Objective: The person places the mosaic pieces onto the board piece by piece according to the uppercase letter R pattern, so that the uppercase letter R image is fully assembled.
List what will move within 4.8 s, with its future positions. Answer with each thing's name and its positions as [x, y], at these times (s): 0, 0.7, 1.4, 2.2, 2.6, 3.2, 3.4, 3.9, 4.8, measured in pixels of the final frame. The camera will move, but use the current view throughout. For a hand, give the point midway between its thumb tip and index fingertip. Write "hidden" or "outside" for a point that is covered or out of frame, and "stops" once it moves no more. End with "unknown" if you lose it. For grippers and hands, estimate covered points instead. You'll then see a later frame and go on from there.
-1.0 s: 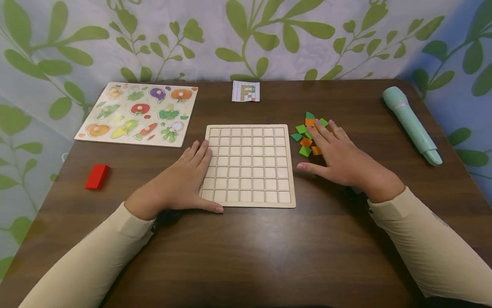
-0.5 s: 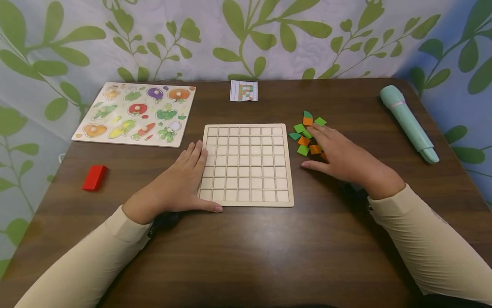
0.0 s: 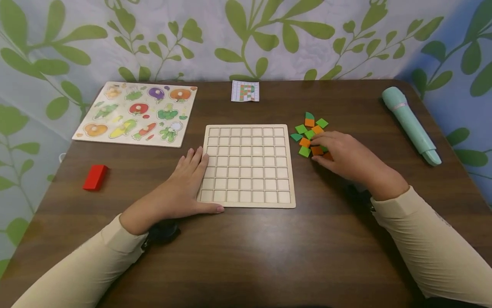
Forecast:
orange square mosaic tile: [317, 151] [316, 150] [291, 143] [243, 143] [234, 140] stops
right hand: [317, 154] [321, 154] [294, 147] [245, 147] [238, 144] [239, 143] [239, 143] [247, 139] [305, 128]

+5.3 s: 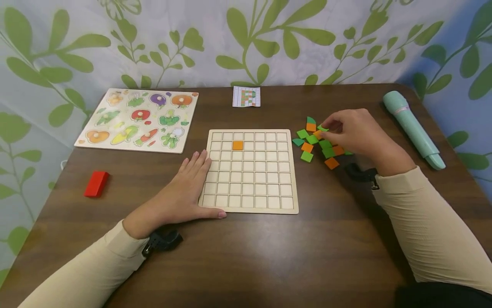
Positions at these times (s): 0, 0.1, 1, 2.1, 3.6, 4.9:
light green square mosaic tile: [348, 152] [348, 152] [348, 152] [350, 151] [339, 133] [255, 143]
right hand: [326, 132] [329, 133] [346, 145] [353, 152] [344, 134] [259, 145]

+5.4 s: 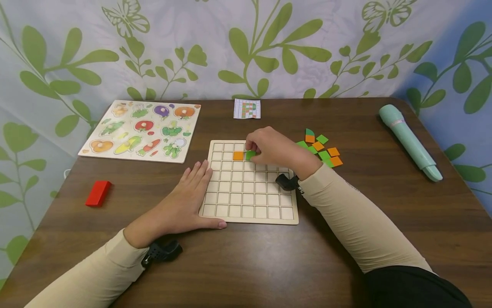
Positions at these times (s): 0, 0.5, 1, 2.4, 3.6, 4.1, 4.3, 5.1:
right hand: [253, 156] [253, 158] [256, 155] [345, 153] [342, 166] [336, 172] [334, 174] [333, 179]

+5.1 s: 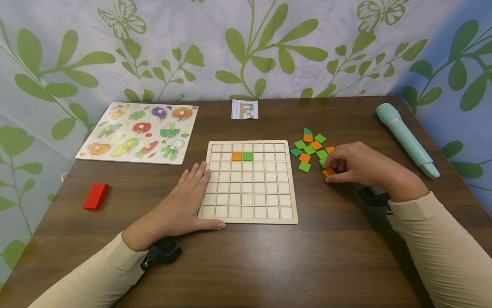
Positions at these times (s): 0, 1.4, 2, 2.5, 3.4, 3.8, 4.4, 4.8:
orange square mosaic tile: [328, 173] [314, 165] [273, 158] [261, 157] stops
right hand: [332, 178] [316, 168] [276, 161] [265, 161] [262, 160] [262, 160] [264, 160] [267, 157]

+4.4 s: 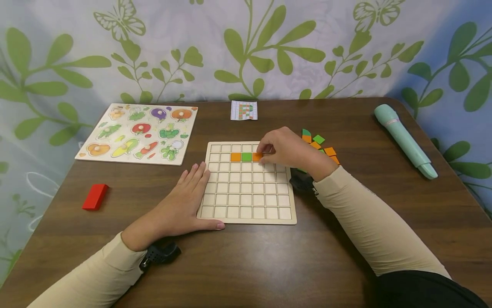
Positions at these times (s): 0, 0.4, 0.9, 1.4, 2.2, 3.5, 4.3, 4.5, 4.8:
right hand: [263, 160] [265, 157] [275, 153] [296, 149] [317, 141] [309, 133] stops

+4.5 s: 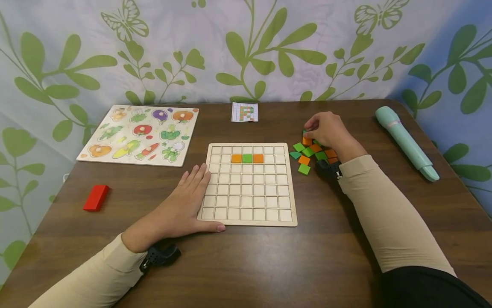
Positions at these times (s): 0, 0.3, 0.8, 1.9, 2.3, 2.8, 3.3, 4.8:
teal quarter-circle mosaic tile: [305, 133] [305, 133] [296, 137] [270, 155] [269, 159] stops
right hand: [309, 132] [309, 132] [301, 134] [274, 151] [272, 155] [272, 156] [273, 153] [305, 148]

